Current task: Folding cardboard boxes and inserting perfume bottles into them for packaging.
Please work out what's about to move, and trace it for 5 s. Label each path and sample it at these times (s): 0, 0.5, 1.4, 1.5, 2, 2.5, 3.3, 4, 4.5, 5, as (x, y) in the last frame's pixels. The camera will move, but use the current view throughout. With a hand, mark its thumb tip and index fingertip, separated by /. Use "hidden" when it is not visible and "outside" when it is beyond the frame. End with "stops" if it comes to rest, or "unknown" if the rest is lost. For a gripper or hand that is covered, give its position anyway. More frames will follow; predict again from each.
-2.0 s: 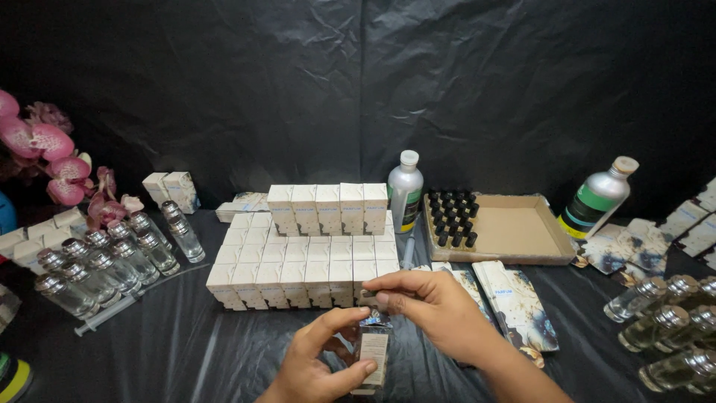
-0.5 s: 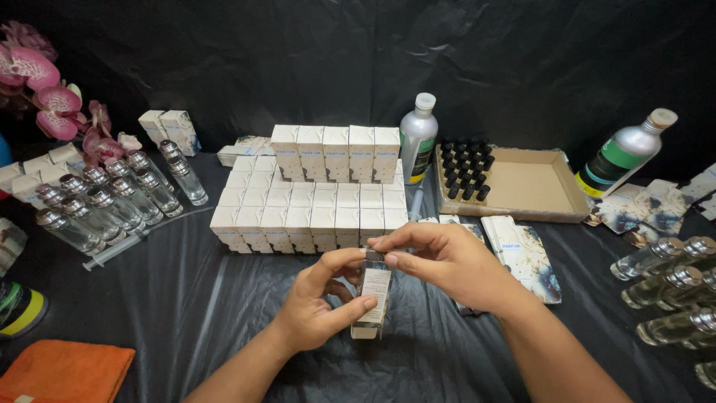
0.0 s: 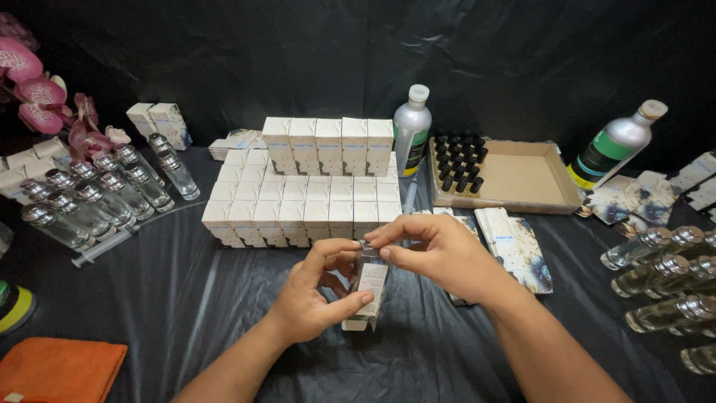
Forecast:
white patterned perfume box: (368, 287) (359, 271) (365, 266) (364, 264) (372, 275) (378, 283) stops
left hand: (368, 297)/(357, 249) (356, 276)/(343, 225) (369, 282)/(352, 222) (366, 282)/(349, 221) (375, 297)/(369, 238) (378, 302)/(377, 253) stops
right hand: (381, 252)/(369, 245) (369, 275)/(359, 211) (364, 258)/(387, 212) (364, 256)/(386, 221) (377, 240)/(383, 249) (382, 224)/(371, 228) (381, 231)/(372, 222) (390, 230)/(371, 220) (379, 231)/(368, 224) (379, 239)/(369, 228)

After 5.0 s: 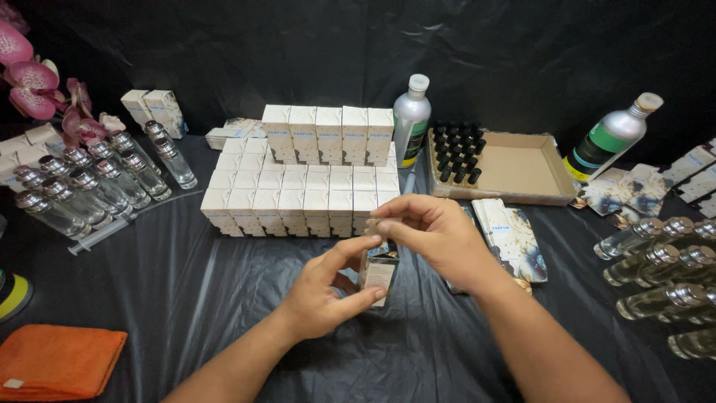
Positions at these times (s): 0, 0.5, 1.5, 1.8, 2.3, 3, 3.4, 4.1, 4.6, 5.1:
white patterned perfume box: (380, 274) (381, 276) (380, 276) (378, 275) (379, 278) (363, 265) (363, 265) (370, 254) (372, 253) (361, 245)
small black-capped perfume bottle: (479, 147) (479, 147) (479, 147) (479, 147) (479, 147) (479, 147) (479, 147) (480, 150) (480, 152) (497, 119)
left hand: (379, 292)/(379, 242) (381, 294)/(379, 244) (379, 294)/(379, 243) (377, 294)/(377, 243) (380, 294)/(380, 243) (365, 285)/(371, 229) (368, 286)/(363, 227) (368, 277)/(347, 211) (369, 276)/(352, 213) (360, 259)/(334, 202)
right hand: (380, 227)/(370, 217) (379, 227)/(371, 215) (383, 223)/(369, 215) (388, 224)/(367, 217) (382, 226)/(366, 215) (367, 263)/(360, 191) (371, 248)/(360, 193) (469, 159)/(469, 142) (479, 147)/(483, 139) (517, 110)/(525, 100)

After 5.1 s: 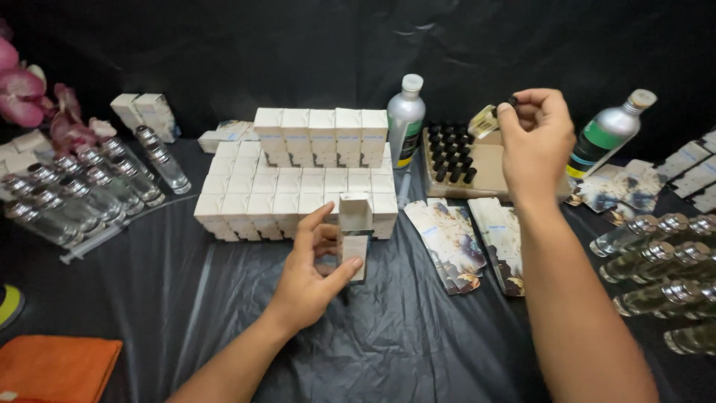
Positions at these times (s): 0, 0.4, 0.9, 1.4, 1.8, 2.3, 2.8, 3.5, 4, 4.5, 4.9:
white patterned perfume box: (355, 249) (359, 255) (358, 253) (356, 251) (358, 257) (356, 258) (357, 258) (354, 256) (326, 233) (340, 225) (328, 233)
small black-capped perfume bottle: (489, 119) (371, 226) (363, 229) hidden hidden hidden hidden hidden hidden hidden hidden
left hand: (354, 262)/(326, 205) (367, 267)/(354, 229) (363, 269)/(352, 230) (359, 266)/(338, 208) (364, 273)/(353, 223) (362, 272)/(352, 228) (361, 271)/(342, 223) (359, 269)/(337, 217) (330, 241)/(304, 193) (335, 249)/(315, 203) (320, 251)/(308, 212)
right hand: (508, 109)/(517, 99) (383, 208)/(377, 185) (370, 227)/(363, 205) (357, 247)/(351, 221) (359, 251)/(368, 173) (357, 248)/(372, 196) (361, 226)/(353, 214) (356, 243)/(348, 233) (321, 283)/(351, 211) (357, 252)/(339, 207) (358, 252)/(335, 201)

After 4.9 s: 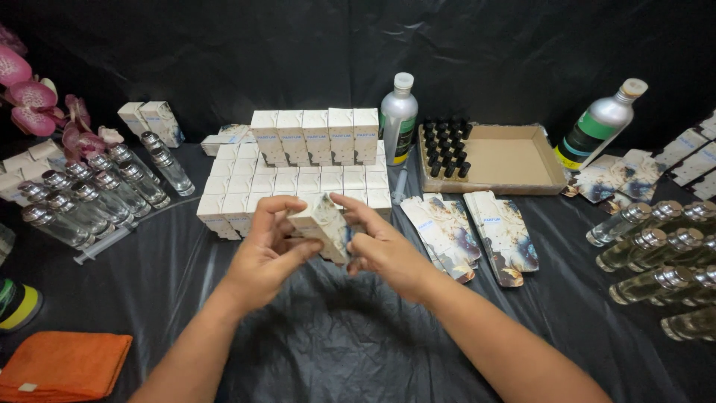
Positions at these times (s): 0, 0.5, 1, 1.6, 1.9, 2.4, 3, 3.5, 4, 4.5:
white patterned perfume box: (324, 228) (219, 140) (239, 139) stops
white patterned perfume box: (443, 233) (443, 233) (443, 233) (443, 233) (443, 233) (443, 233) (443, 233) (439, 239) (425, 216) (334, 218)
left hand: (317, 245)/(304, 209) (224, 153)/(201, 121) (234, 149)/(223, 118) (235, 153)/(221, 118) (240, 152)/(226, 117) (230, 152)/(198, 110) (329, 241)/(331, 219) (351, 266)/(360, 248) (357, 267)/(364, 251) (331, 223)/(328, 193)
right hand: (353, 245)/(331, 197) (344, 271)/(340, 270) (343, 268)/(339, 267) (342, 269)/(337, 268) (343, 269)/(338, 267) (344, 272)/(337, 270) (437, 219)/(450, 207) (440, 239)/(450, 211) (444, 208)/(449, 186) (378, 206)/(372, 181)

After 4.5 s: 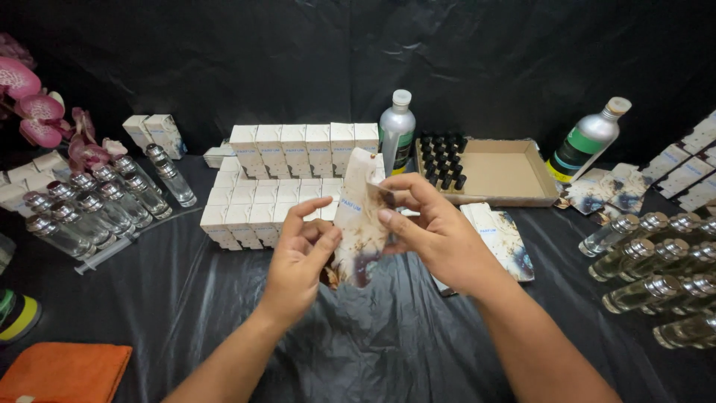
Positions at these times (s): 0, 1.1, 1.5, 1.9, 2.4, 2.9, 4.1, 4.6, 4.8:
white patterned perfume box: (360, 219) (351, 230) (357, 236) (362, 240) (356, 236) (361, 238) (359, 235) (362, 240) (364, 238)
left hand: (335, 231)/(332, 203) (350, 258)/(359, 245) (360, 267)/(364, 252) (363, 271)/(369, 254) (355, 267)/(362, 260) (361, 270)/(367, 267) (356, 269)/(361, 261) stops
right hand: (381, 215)/(375, 191) (351, 252)/(354, 237) (356, 238)/(354, 240) (367, 223)/(359, 216) (351, 255)/(351, 248) (365, 227)/(360, 214) (356, 244)/(355, 243) (347, 263)/(348, 267) (350, 260)/(354, 268)

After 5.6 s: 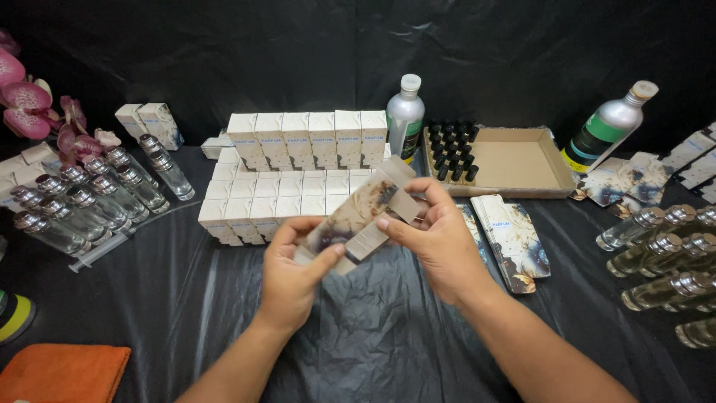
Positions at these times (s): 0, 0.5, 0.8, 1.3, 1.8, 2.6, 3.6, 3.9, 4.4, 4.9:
white patterned perfume box: (360, 218) (365, 240) (369, 266) (378, 223) (386, 237) (385, 251) (374, 255) (361, 261) (356, 265) (362, 259)
left hand: (346, 246)/(328, 223) (352, 256)/(332, 217) (344, 252)/(321, 215) (365, 265)/(376, 253) (371, 271)/(375, 285) (370, 270)/(380, 266) (367, 274)/(360, 248) (366, 273)/(360, 236) (371, 269)/(361, 236) (368, 271)/(338, 214)
right hand: (375, 222)/(395, 193) (389, 235)/(387, 183) (387, 281)/(385, 264) (373, 241)/(375, 202) (390, 216)/(398, 184) (390, 212)/(390, 197) (383, 219)/(391, 185) (367, 233)/(383, 181) (356, 249)/(364, 229) (360, 253)/(358, 202)

